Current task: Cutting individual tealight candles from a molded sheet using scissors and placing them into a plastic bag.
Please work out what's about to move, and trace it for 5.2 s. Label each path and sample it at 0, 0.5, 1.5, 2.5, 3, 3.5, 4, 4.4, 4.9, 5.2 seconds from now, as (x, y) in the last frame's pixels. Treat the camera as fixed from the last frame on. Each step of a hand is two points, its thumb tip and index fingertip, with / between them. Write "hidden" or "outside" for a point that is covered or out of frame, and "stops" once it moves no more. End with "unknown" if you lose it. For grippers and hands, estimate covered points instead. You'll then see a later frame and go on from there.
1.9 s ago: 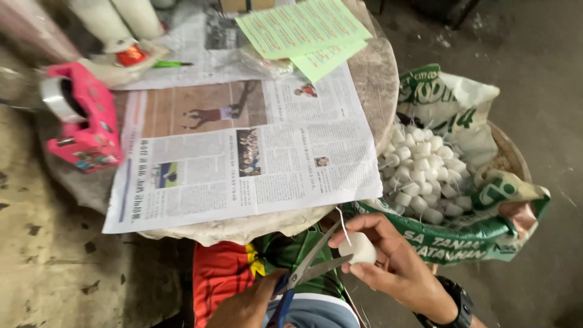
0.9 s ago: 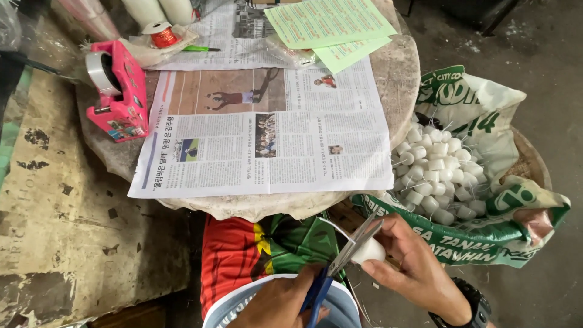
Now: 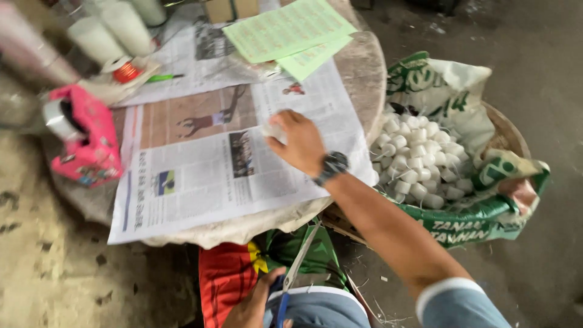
blue-handled scissors: (288, 282) (272, 288) (306, 267) (324, 260) (328, 261) (329, 261) (302, 275) (282, 255) (275, 260) (313, 254)
small white candle: (273, 131) (270, 110) stops
small white candle: hidden hidden (432, 170) (372, 228) (363, 240) (363, 245) (363, 256) (304, 109) (287, 97) (287, 97)
left hand: (289, 316)/(281, 264) (279, 327)/(273, 274) (314, 309)/(305, 258) (330, 300)/(314, 253) (329, 298)/(319, 252) (329, 300)/(320, 261) (307, 314)/(295, 269) (288, 290)/(279, 247) (286, 294)/(274, 250) (317, 292)/(307, 248)
right hand: (266, 137)/(271, 124) (380, 88)/(375, 85) (452, 164)/(430, 157) (387, 233)/(367, 206) (379, 246)/(355, 219) (373, 251)/(351, 217) (366, 245)/(362, 253) (303, 111)/(296, 95) (409, 85)/(399, 87) (384, 157)/(379, 143)

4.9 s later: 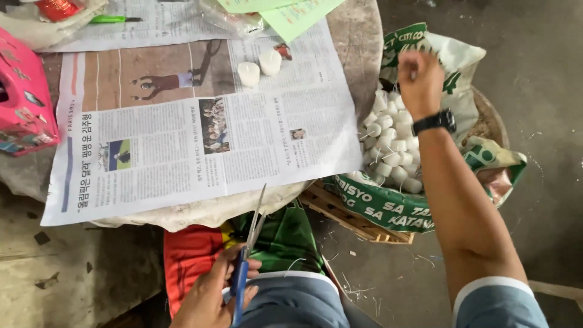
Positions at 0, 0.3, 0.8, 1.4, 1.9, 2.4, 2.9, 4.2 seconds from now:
blue-handled scissors: (246, 251) (288, 246) (285, 243) (291, 260) (308, 251) (305, 249) (280, 259) (293, 249)
small white candle: hidden hidden (392, 120) (369, 220) (347, 239) (345, 235) (346, 252) (293, 61)
left hand: (257, 289)/(245, 240) (290, 288)/(282, 239) (290, 284)/(281, 234) (292, 302)/(283, 255) (308, 291)/(299, 247) (306, 289)/(295, 254) (290, 296)/(281, 258) (302, 288)/(297, 242)
right hand: (408, 62)/(398, 63) (368, 139)/(364, 123) (385, 124)/(392, 118) (371, 233)/(368, 196) (344, 247)/(348, 222) (340, 249)/(346, 215) (338, 263)/(334, 242) (413, 104)/(410, 101)

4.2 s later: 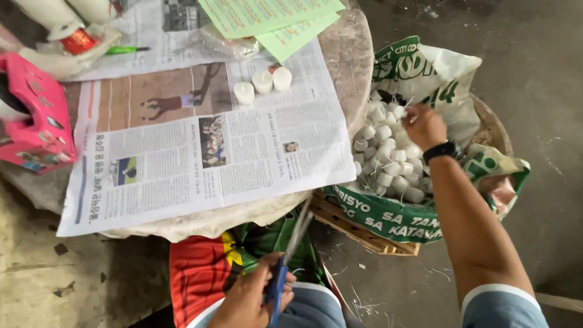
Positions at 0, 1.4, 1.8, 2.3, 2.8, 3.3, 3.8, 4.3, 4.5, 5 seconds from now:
blue-handled scissors: (284, 261) (281, 275) (295, 267) (299, 262) (298, 261) (276, 265) (270, 266) (276, 266) (264, 268) (245, 267)
small white candle: hidden (353, 226) (346, 235) (332, 250) (328, 246) (326, 250) (358, 285) (363, 277) (344, 267) (253, 107)
left hand: (293, 300)/(287, 254) (281, 311)/(274, 268) (292, 305)/(285, 263) (295, 300)/(289, 260) (294, 297)/(286, 268) (284, 300)/(272, 266) (276, 300)/(266, 261) (282, 299)/(271, 257) (272, 304)/(263, 258) (240, 266)/(251, 265)
right hand: (406, 116)/(404, 112) (373, 219)/(342, 206) (356, 248)/(341, 220) (333, 265)/(326, 237) (330, 262)/(325, 238) (330, 268)/(321, 267) (343, 297)/(346, 276) (358, 294)/(361, 256) (336, 277)/(341, 260) (251, 115)/(260, 87)

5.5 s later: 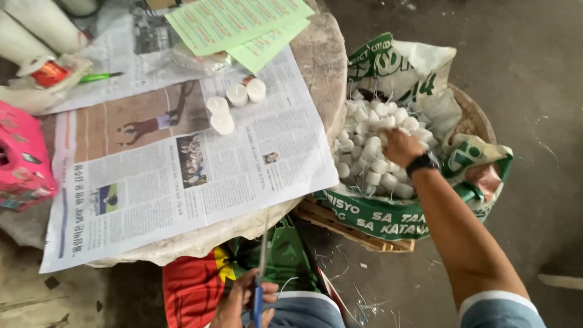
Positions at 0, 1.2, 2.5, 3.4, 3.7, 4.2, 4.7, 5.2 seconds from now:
blue-handled scissors: (260, 276) (267, 281) (251, 285) (270, 274) (265, 272) (263, 283) (259, 284) (256, 281)
small white candle: hidden (307, 253) (268, 121) (239, 115) stops
small white candle: hidden hidden hidden hidden (398, 130) (331, 206) (292, 250) (301, 249)
left hand: (253, 268)/(274, 287) (263, 319)/(258, 281) (256, 319)/(245, 283) (274, 309)/(265, 268) (270, 308)/(261, 266) (268, 318)/(258, 276) (261, 322)/(250, 285) (261, 317)/(249, 281)
right hand: (387, 148)/(378, 131) (309, 267)/(333, 272) (252, 135)/(258, 113) (388, 140)/(391, 126) (389, 134)/(401, 123) (348, 198)/(324, 197) (303, 246)/(287, 242) (300, 237)/(298, 242)

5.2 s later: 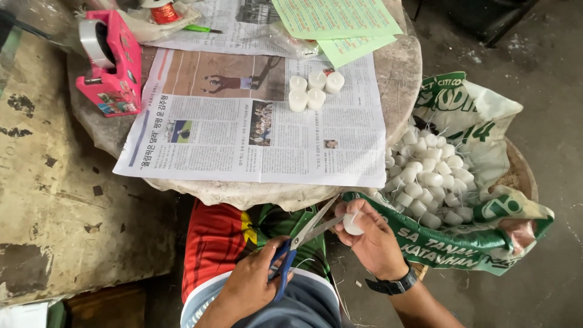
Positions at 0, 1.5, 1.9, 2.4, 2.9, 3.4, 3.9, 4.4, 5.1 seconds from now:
blue-handled scissors: (295, 242) (306, 236) (304, 235) (284, 238) (288, 236) (291, 239) (258, 238) (275, 240) (279, 241)
small white candle: (353, 223) (336, 225) (336, 221) (368, 231) (415, 249) (388, 215) (333, 91) stops
left hand: (292, 275)/(289, 241) (296, 266)/(294, 234) (297, 265)/(290, 244) (286, 270)/(279, 240) (291, 262)/(285, 233) (295, 270)/(289, 234) (266, 266)/(259, 238) (271, 234)/(281, 262) (273, 235)/(284, 263)
right hand: (355, 213)/(353, 216) (347, 221)/(327, 204) (352, 220)/(334, 207) (354, 234)/(358, 225) (416, 261)/(405, 239) (377, 223)/(380, 205) (331, 103)/(339, 79) (423, 159)/(428, 161) (432, 169)/(431, 165)

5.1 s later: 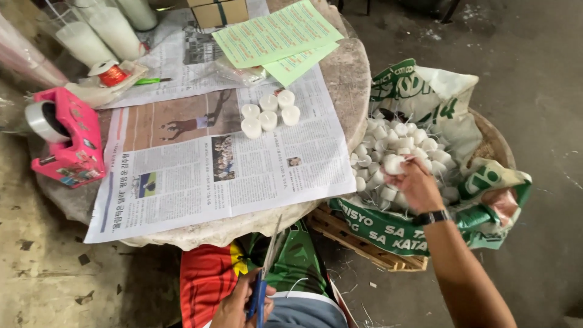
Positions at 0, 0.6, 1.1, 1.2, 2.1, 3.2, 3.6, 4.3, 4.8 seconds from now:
blue-handled scissors: (263, 272) (276, 271) (278, 272) (279, 272) (288, 269) (258, 268) (248, 270) (266, 260) (167, 158)
small white candle: (394, 164) (336, 225) (328, 235) (325, 236) (318, 248) (294, 184) (258, 148) (259, 143) (259, 143)
left hand: (255, 268)/(274, 293) (277, 307)/(268, 271) (278, 306)/(270, 270) (276, 307)/(270, 272) (283, 299)/(277, 270) (265, 301)/(252, 265) (256, 299)/(242, 265) (273, 292)/(263, 255) (172, 196)/(152, 163)
right hand: (401, 163)/(400, 159) (328, 235)/(319, 220) (315, 247)/(310, 234) (311, 252)/(312, 229) (304, 261)/(294, 239) (281, 193)/(281, 179) (261, 157)/(254, 142) (388, 143)/(387, 136) (295, 125)/(294, 97)

